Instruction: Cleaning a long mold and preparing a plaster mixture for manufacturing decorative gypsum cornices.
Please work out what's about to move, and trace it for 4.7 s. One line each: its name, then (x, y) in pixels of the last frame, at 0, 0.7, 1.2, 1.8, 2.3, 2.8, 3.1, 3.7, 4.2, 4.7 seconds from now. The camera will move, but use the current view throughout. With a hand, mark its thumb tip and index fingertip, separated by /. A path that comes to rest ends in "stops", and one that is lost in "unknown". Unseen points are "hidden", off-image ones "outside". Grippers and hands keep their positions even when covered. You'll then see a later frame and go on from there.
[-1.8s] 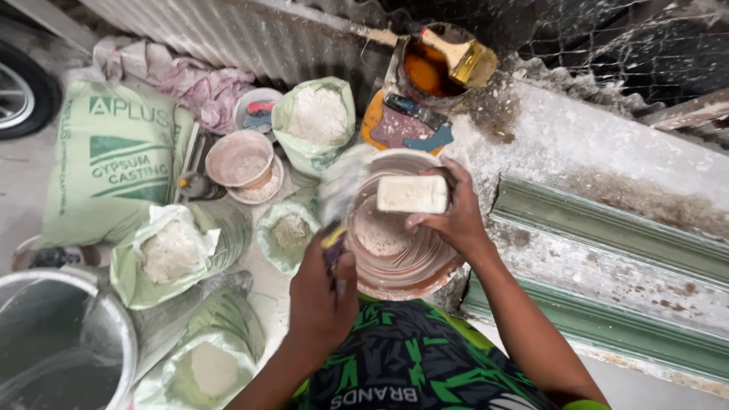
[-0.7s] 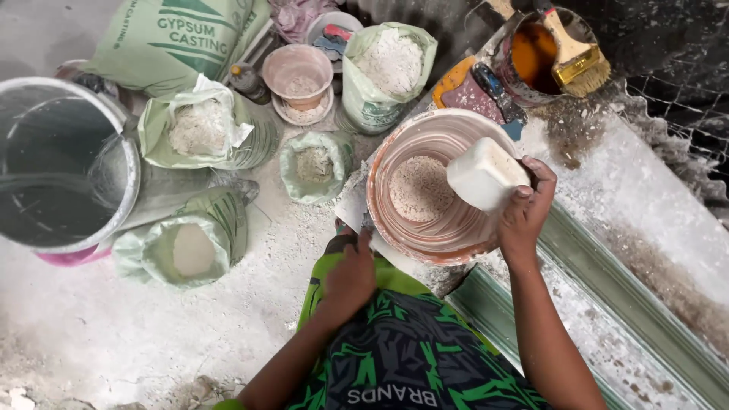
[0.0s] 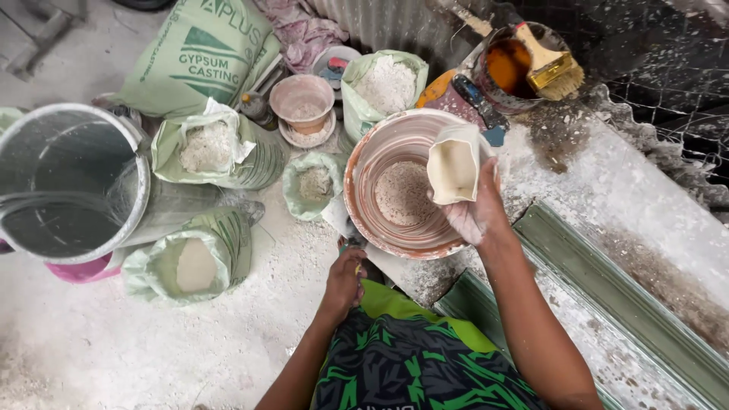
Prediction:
white cut plastic container scoop: (454, 165) (446, 175) (440, 171) (457, 166) (451, 153) (450, 151) (458, 158) (450, 158) (446, 157) (455, 150)
putty knife with purple and yellow handle: (355, 253) (383, 140) (431, 211) (449, 188) (439, 171) (436, 176) (438, 173) (435, 180) (434, 178) (434, 170)
left hand: (351, 257)/(362, 258) (379, 181)/(364, 157) (416, 254)/(413, 218) (430, 230)/(439, 189) (428, 216)/(430, 175) (429, 214)/(425, 188) (426, 195)/(421, 172) (415, 215)/(416, 184) (417, 209)/(415, 196) (426, 204)/(410, 186)
right hand: (498, 160)/(455, 154) (476, 166)/(468, 147) (457, 171)/(437, 158) (483, 145)/(455, 148) (492, 129)/(457, 131) (493, 137)/(457, 129) (500, 140)/(466, 131) (491, 140)/(460, 136) (487, 137)/(457, 130) (496, 133)/(467, 128)

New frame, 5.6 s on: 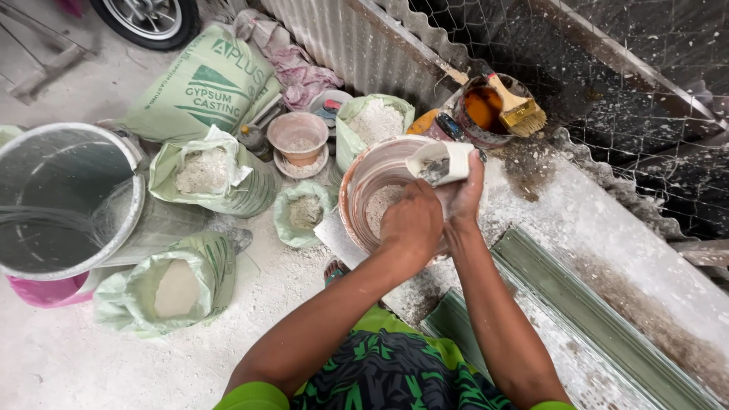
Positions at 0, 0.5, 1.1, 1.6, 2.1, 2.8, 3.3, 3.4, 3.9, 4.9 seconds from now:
white cut plastic container scoop: (441, 163) (460, 167) (467, 164) (463, 167) (471, 163) (473, 166) (473, 161) (472, 163) (464, 157) (475, 172)
putty knife with purple and yellow handle: (429, 177) (447, 182) (451, 181) (446, 184) (454, 182) (454, 177) (460, 176) (459, 177) (449, 173) (438, 175)
left hand: (427, 216)/(415, 194) (444, 220)/(432, 205) (446, 214)/(436, 200) (442, 213)/(433, 203) (449, 224)/(440, 206) (450, 213)/(439, 194) (461, 222)/(452, 223) (458, 215)/(449, 205) (436, 204)/(428, 181) (410, 194)/(418, 161)
right hand: (478, 152)/(452, 144) (504, 156)/(471, 140) (512, 156)/(484, 139) (507, 159)/(482, 142) (519, 154)/(487, 138) (522, 156)/(489, 142) (525, 154)/(489, 137) (523, 153)/(489, 137) (509, 149)/(480, 138) (521, 151)/(487, 140)

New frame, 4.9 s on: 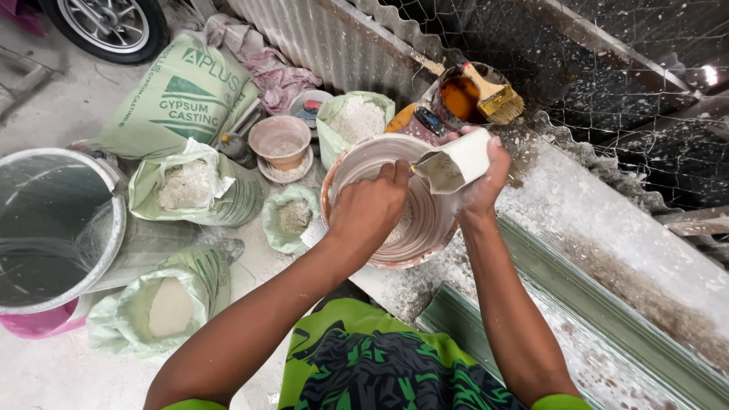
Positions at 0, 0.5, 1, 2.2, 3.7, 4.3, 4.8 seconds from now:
white cut plastic container scoop: (454, 163) (458, 159) (461, 167) (423, 176) (424, 158) (426, 146) (432, 144)
putty knife with purple and yellow handle: (417, 170) (419, 175) (429, 179) (401, 191) (398, 178) (395, 168) (395, 157)
left hand: (391, 192)/(396, 157) (410, 195)/(400, 188) (405, 204)/(405, 186) (380, 218)/(392, 183) (386, 190)/(374, 192) (377, 195)/(372, 183) (373, 186)/(374, 163)
right hand: (498, 138)/(464, 129) (504, 134)/(465, 129) (498, 132)/(453, 136) (441, 139)/(405, 153) (445, 120)/(410, 133) (460, 107)/(422, 118) (457, 107)/(421, 121)

